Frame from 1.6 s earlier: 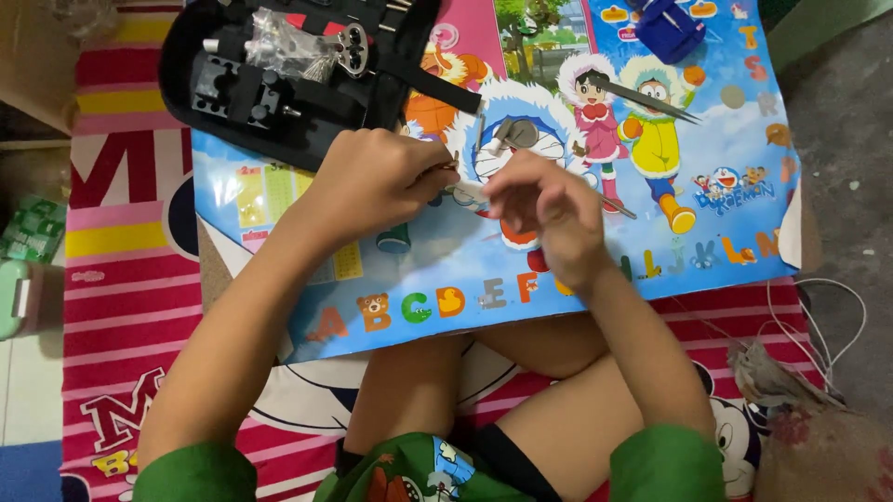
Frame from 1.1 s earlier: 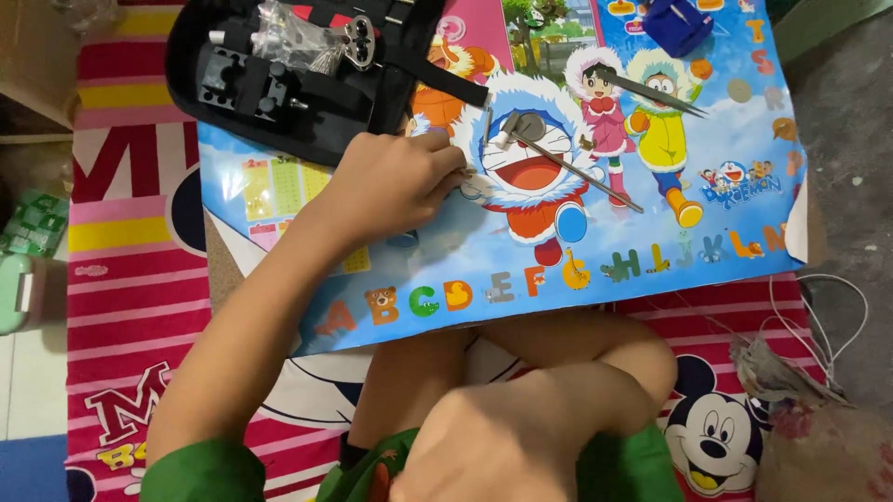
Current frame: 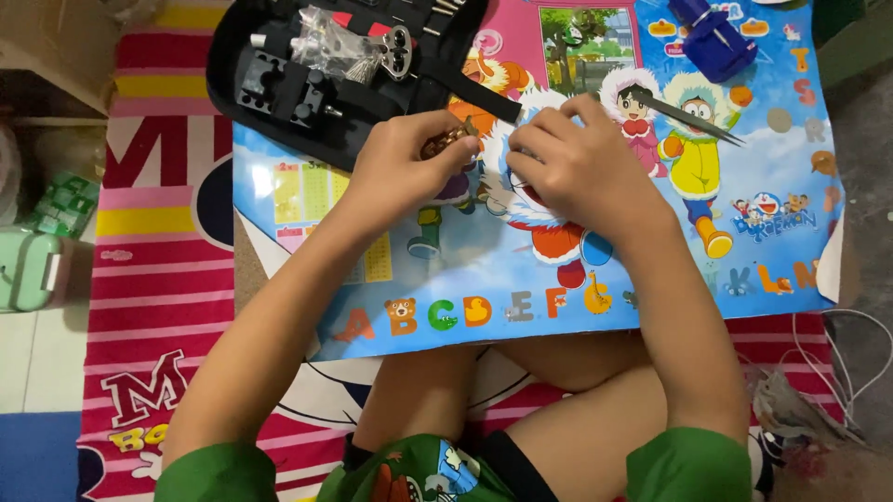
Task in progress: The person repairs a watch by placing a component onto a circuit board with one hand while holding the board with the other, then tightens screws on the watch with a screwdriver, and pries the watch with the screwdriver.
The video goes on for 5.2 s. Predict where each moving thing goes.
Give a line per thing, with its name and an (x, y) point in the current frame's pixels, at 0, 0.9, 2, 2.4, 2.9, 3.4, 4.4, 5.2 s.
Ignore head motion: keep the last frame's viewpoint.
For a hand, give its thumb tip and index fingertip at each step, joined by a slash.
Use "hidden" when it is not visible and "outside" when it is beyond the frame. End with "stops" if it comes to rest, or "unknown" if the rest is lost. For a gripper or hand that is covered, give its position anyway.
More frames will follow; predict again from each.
gold metal wristwatch: (444, 144) (464, 166) (467, 165) (466, 169) (465, 174) (470, 175) (476, 159) (482, 167)
small thin silver screwdriver: hidden hidden (509, 170) hidden hidden hidden (490, 175) (491, 180)
left hand: (471, 148)/(463, 152) (472, 136)/(482, 160) (472, 136)/(482, 158) (472, 136)/(484, 157) (471, 141)/(483, 161) (476, 148)/(484, 169) (475, 148)/(486, 175) (481, 163)/(482, 190)
right hand: (523, 152)/(519, 158) (508, 200)/(521, 191) (522, 153)/(523, 158) (515, 150)/(512, 163) (503, 167)/(506, 173) (491, 169)/(497, 176) (492, 173)/(523, 212) (495, 186)/(503, 221)

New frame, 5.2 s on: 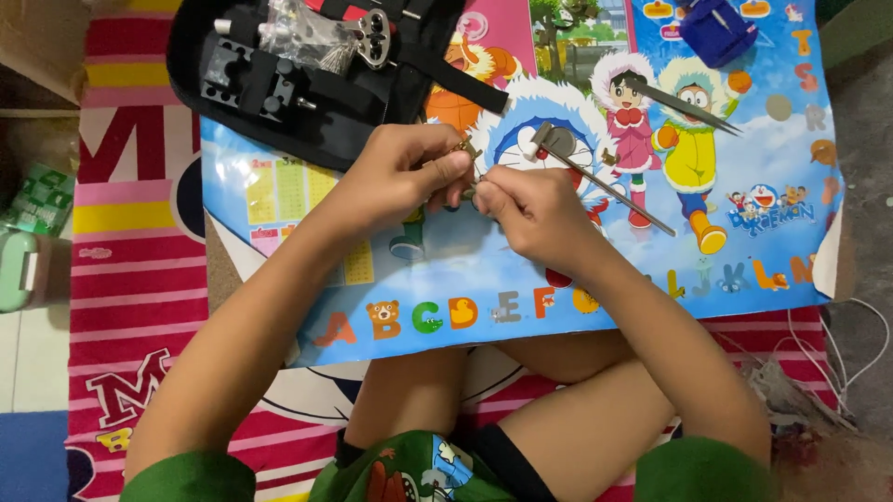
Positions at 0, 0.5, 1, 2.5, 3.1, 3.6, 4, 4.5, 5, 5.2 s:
gold metal wristwatch: (466, 162) (465, 156) (468, 157) (461, 157) (462, 149) (465, 151) (465, 152) (481, 150) (464, 144) (467, 144)
left hand: (465, 157)/(466, 187) (474, 162)/(465, 193) (475, 169)/(459, 205) (469, 161)/(462, 189) (472, 157)/(464, 193) (470, 161)/(464, 196) (473, 162)/(457, 193) (492, 161)/(471, 184) (473, 153)/(451, 172) (467, 148)/(448, 166)
right hand: (481, 182)/(490, 219) (485, 173)/(508, 210) (482, 175)/(515, 214) (506, 164)/(493, 219) (503, 150)/(495, 203) (495, 154)/(494, 201) (513, 126)/(513, 198) (507, 165)/(494, 191) (484, 155)/(462, 165) (480, 161)/(461, 161)

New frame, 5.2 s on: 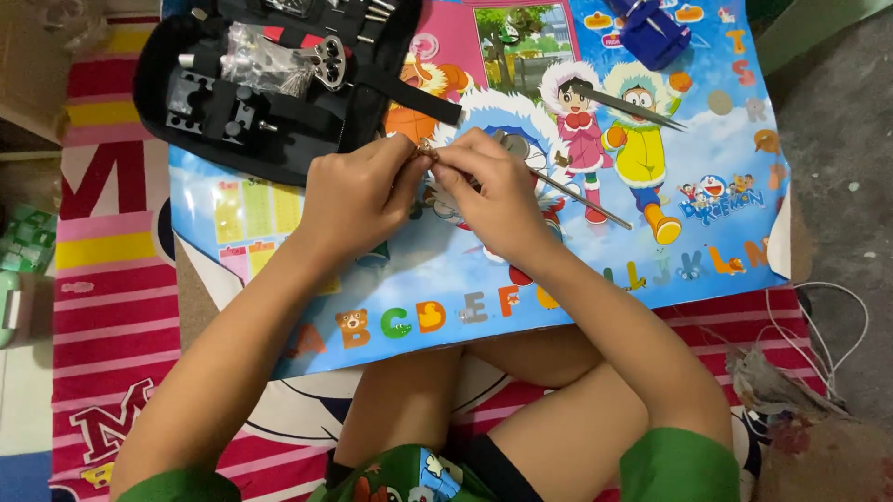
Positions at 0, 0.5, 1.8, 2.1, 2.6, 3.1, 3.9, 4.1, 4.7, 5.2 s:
gold metal wristwatch: (424, 149) (430, 160) (451, 168) (454, 175) (460, 162) (460, 161) (438, 167) (438, 167) (449, 174) (404, 188)
small thin silver screwdriver: hidden hidden hidden hidden (521, 163) (522, 167) hidden hidden hidden (477, 147)
left hand: (423, 152)/(408, 171) (428, 171)/(411, 185) (440, 172)/(440, 176) (433, 171)/(443, 172) (431, 170)/(444, 162) (428, 166)/(446, 157) (434, 184)/(445, 152) (431, 182)/(445, 150) (431, 178)/(447, 187) (414, 170)/(430, 179)
right hand: (438, 164)/(421, 165) (447, 176)/(433, 165) (457, 170)/(440, 160) (460, 175)/(455, 166) (469, 152)/(473, 153) (480, 146)/(484, 151) (476, 147)/(464, 156) (471, 154)/(460, 160) (477, 150)/(466, 159) (474, 154)/(470, 159)

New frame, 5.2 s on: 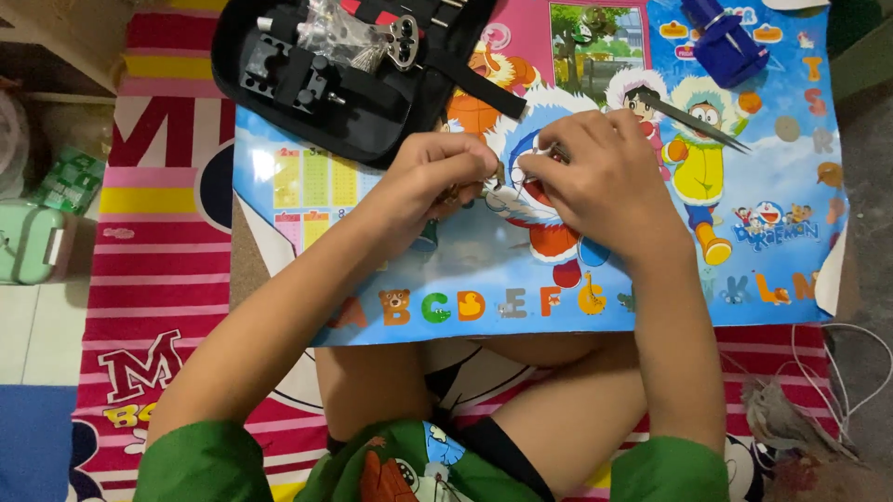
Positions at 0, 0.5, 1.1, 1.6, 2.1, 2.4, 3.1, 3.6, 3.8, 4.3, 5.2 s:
gold metal wristwatch: (472, 184) (485, 168) (516, 193) (484, 171) (483, 163) (483, 148) (482, 156) stops
small thin silver screwdriver: (541, 152) (549, 156) (525, 168) (510, 183) (518, 169) (522, 166) (508, 161) (501, 168) stops
left hand: (486, 167)/(499, 178) (506, 192)/(505, 166) (523, 190)/(500, 189) (500, 184)/(492, 173) (492, 174)/(501, 164) (484, 163)/(492, 154) (478, 131)/(490, 168) (482, 140)/(485, 182) stops
right hand: (537, 158)/(534, 163) (550, 156)/(549, 152) (537, 165)/(530, 169) (515, 179)/(509, 185) (530, 167)/(514, 163) (526, 163)/(516, 158) (521, 178)/(510, 170) (518, 182)/(497, 167) stops

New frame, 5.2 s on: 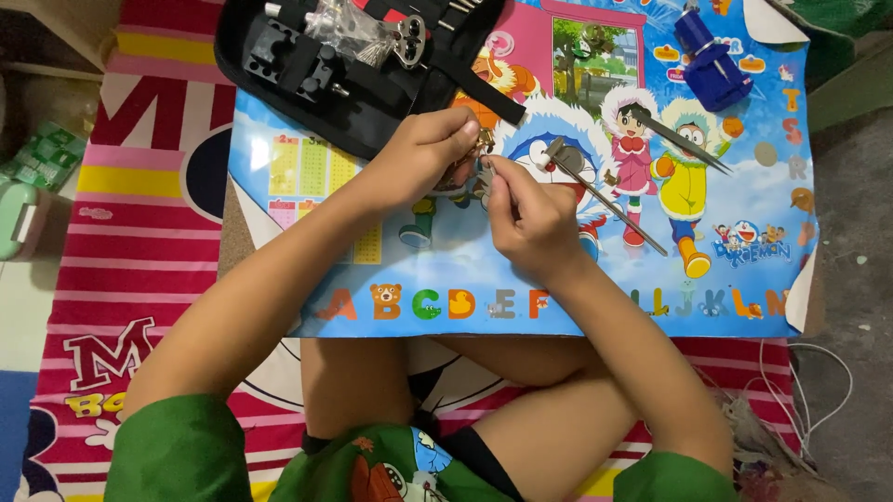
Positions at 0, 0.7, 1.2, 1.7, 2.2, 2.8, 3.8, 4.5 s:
gold metal wristwatch: (474, 151) (470, 148) (471, 150) (472, 151) (471, 150) (477, 131) (472, 178) (485, 169)
small thin silver screwdriver: (486, 162) (481, 162) (486, 162) (486, 162) (485, 161) (497, 148) hidden hidden
left hand: (471, 128)/(473, 168) (469, 125)/(472, 166) (470, 126)/(472, 168) (471, 128)/(474, 169) (470, 126)/(470, 170) (472, 146)/(487, 147) (491, 178)/(460, 160) (496, 161)/(467, 158)
right hand: (503, 173)/(486, 158) (495, 178)/(481, 166) (503, 174)/(488, 161) (503, 172)/(488, 159) (502, 172)/(487, 159) (516, 158)/(493, 147) (519, 138)/(533, 170) (510, 162)/(514, 194)

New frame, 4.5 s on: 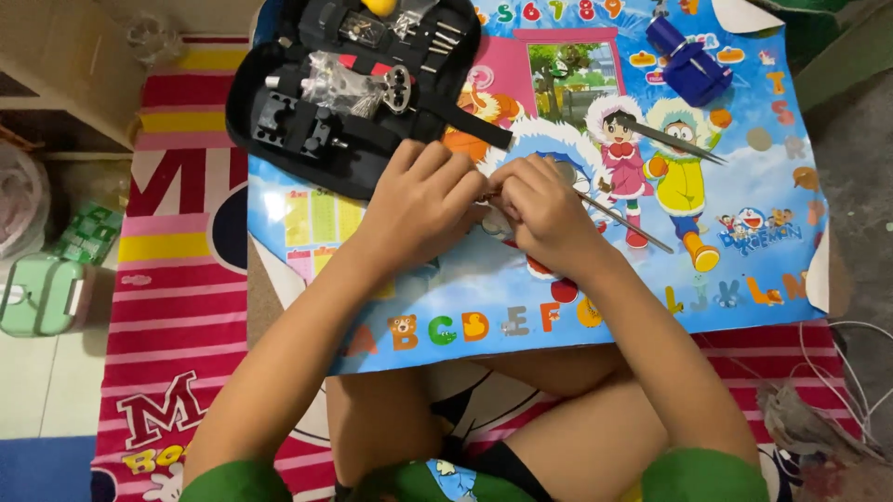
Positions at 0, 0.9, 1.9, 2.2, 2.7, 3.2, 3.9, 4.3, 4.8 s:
gold metal wristwatch: (488, 199) (461, 160) (506, 189) (523, 185) (518, 185) (496, 209) (478, 201) stops
small thin silver screwdriver: hidden hidden hidden hidden hidden hidden (562, 163) (553, 173) (581, 164)
left hand: (498, 191)/(470, 192) (492, 186)/(510, 180) (490, 213)/(494, 214) (504, 223)/(514, 218) (495, 206)/(510, 213) (490, 182)/(499, 210) (478, 169)/(498, 183) stops
right hand: (512, 189)/(519, 219) (513, 175)/(556, 220) (483, 213)/(541, 219) (519, 179)/(560, 203) (559, 141)/(542, 189) (536, 190)/(539, 181) (568, 172)/(574, 172) (559, 141)/(581, 157) (576, 125)/(603, 146)

